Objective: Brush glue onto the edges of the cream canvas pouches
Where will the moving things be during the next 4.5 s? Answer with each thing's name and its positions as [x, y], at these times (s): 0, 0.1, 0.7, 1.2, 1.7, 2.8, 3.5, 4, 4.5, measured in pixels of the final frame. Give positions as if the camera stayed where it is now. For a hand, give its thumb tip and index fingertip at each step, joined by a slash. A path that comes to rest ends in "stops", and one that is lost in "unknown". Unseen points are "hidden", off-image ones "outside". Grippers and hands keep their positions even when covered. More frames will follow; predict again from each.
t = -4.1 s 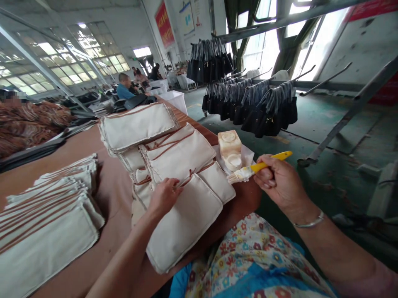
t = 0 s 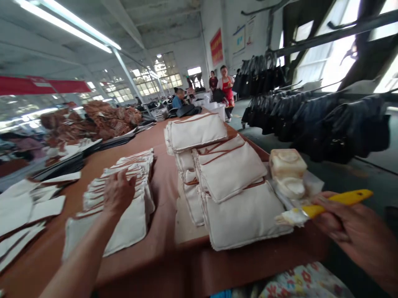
yellow-handled glue brush: [320, 209] [327, 206] [380, 195] [322, 178] [343, 197] [335, 191] [342, 194] outside [372, 201]
cream canvas pouch: [233, 171] [233, 171] [234, 169] [236, 178] [232, 197] [247, 217] [249, 224] [280, 201] [218, 213]
left hand: [140, 175]/[135, 168] [185, 164]/[183, 159] [243, 151]/[236, 149] [243, 159]/[239, 157] [231, 182]/[232, 178] [258, 208]/[265, 199] [263, 218]/[267, 214] [278, 193]/[282, 189] [206, 177]/[204, 180]
right hand: [320, 198]/[329, 211] [323, 195]/[328, 206] [382, 186]/[376, 193] [316, 177]/[312, 178] [336, 199]/[327, 195] [337, 181]/[330, 189] [340, 188]/[338, 196] outside [383, 193]/[394, 207]

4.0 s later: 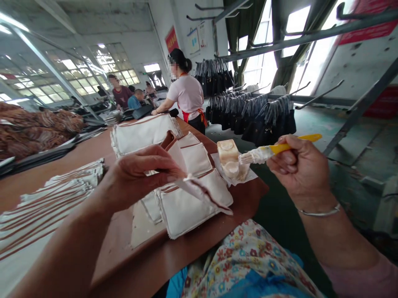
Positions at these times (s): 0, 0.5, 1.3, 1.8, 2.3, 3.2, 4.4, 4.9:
yellow-handled glue brush: [280, 149] [248, 170] [217, 160] [233, 157] [234, 163] [235, 181] [254, 162] [267, 167]
cream canvas pouch: [193, 184] [172, 208] [196, 210] [201, 222] [196, 223] [131, 205] stops
cream canvas pouch: [190, 209] [190, 209] [190, 209] [190, 209] [190, 209] [190, 209] [208, 195] [210, 197]
left hand: [175, 178]/[181, 174] [155, 180]/[155, 183] [197, 190]/[201, 189] [203, 200]/[207, 202] [203, 209]/[200, 211] [109, 188]/[110, 187] [205, 185]/[208, 182] [207, 203]/[202, 207]
right hand: [284, 142]/[284, 146] [251, 164]/[255, 171] [217, 152]/[220, 156] [229, 151]/[230, 157] [227, 163]/[231, 166] [234, 173]/[241, 181] [252, 158]/[254, 161] [270, 161]/[271, 165]

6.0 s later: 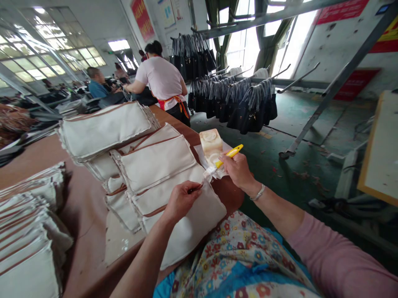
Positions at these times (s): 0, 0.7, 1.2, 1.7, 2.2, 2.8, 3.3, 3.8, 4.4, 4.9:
yellow-handled glue brush: [222, 161] [228, 172] [250, 142] [236, 163] [206, 167] [199, 170] [206, 172] [209, 176] [214, 180] [236, 174]
cream canvas pouch: [187, 222] [181, 225] [198, 207] [157, 226] [164, 229] [169, 238] [171, 244] outside outside outside
cream canvas pouch: [159, 161] [159, 161] [159, 161] [159, 161] [159, 161] [159, 161] [159, 161] [159, 161] [159, 161] [165, 168]
left hand: [202, 191]/[204, 188] [200, 203]/[200, 205] [166, 195]/[162, 185] [133, 194]/[134, 195] [176, 187]/[179, 187] [182, 200]/[186, 199] [181, 209]/[178, 212] outside [110, 178]/[111, 174] [179, 143]/[176, 144]
right hand: [221, 156]/[223, 160] [222, 164]/[225, 165] [256, 133]/[257, 140] [237, 156]/[241, 161] [204, 160]/[209, 163] [199, 162]/[201, 167] [200, 167]/[205, 169] unknown

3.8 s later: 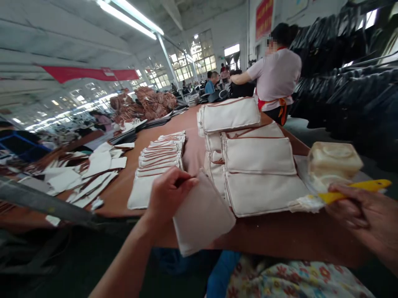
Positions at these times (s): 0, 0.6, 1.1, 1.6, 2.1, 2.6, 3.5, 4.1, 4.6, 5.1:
yellow-handled glue brush: [357, 189] [360, 198] outside outside outside outside outside outside outside [338, 193]
cream canvas pouch: [202, 215] [206, 181] stops
cream canvas pouch: [259, 156] [259, 156] [260, 156] [282, 175] [290, 210] [291, 229] [249, 200] [251, 212] [249, 214] [258, 222]
left hand: [197, 179]/[191, 182] [226, 146]/[224, 143] [285, 139]/[280, 138] [308, 165]/[304, 167] [316, 191]/[315, 191] [317, 207]/[308, 207] [240, 137]/[240, 153] [260, 188]/[256, 187] [272, 187]/[264, 185] [288, 197]/[283, 198]

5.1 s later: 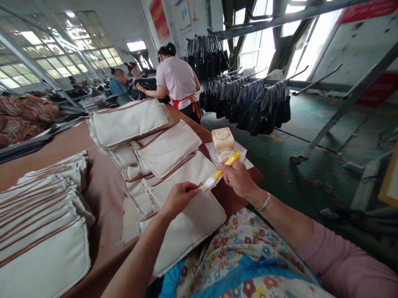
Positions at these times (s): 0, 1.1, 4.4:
yellow-handled glue brush: [219, 173] [217, 172] [238, 155]
cream canvas pouch: [185, 228] [184, 227] [55, 203]
left hand: [199, 190]/[199, 191] [198, 198]/[197, 200] unknown
right hand: [217, 165]/[221, 169] [217, 165]/[221, 171] [237, 150]/[237, 154]

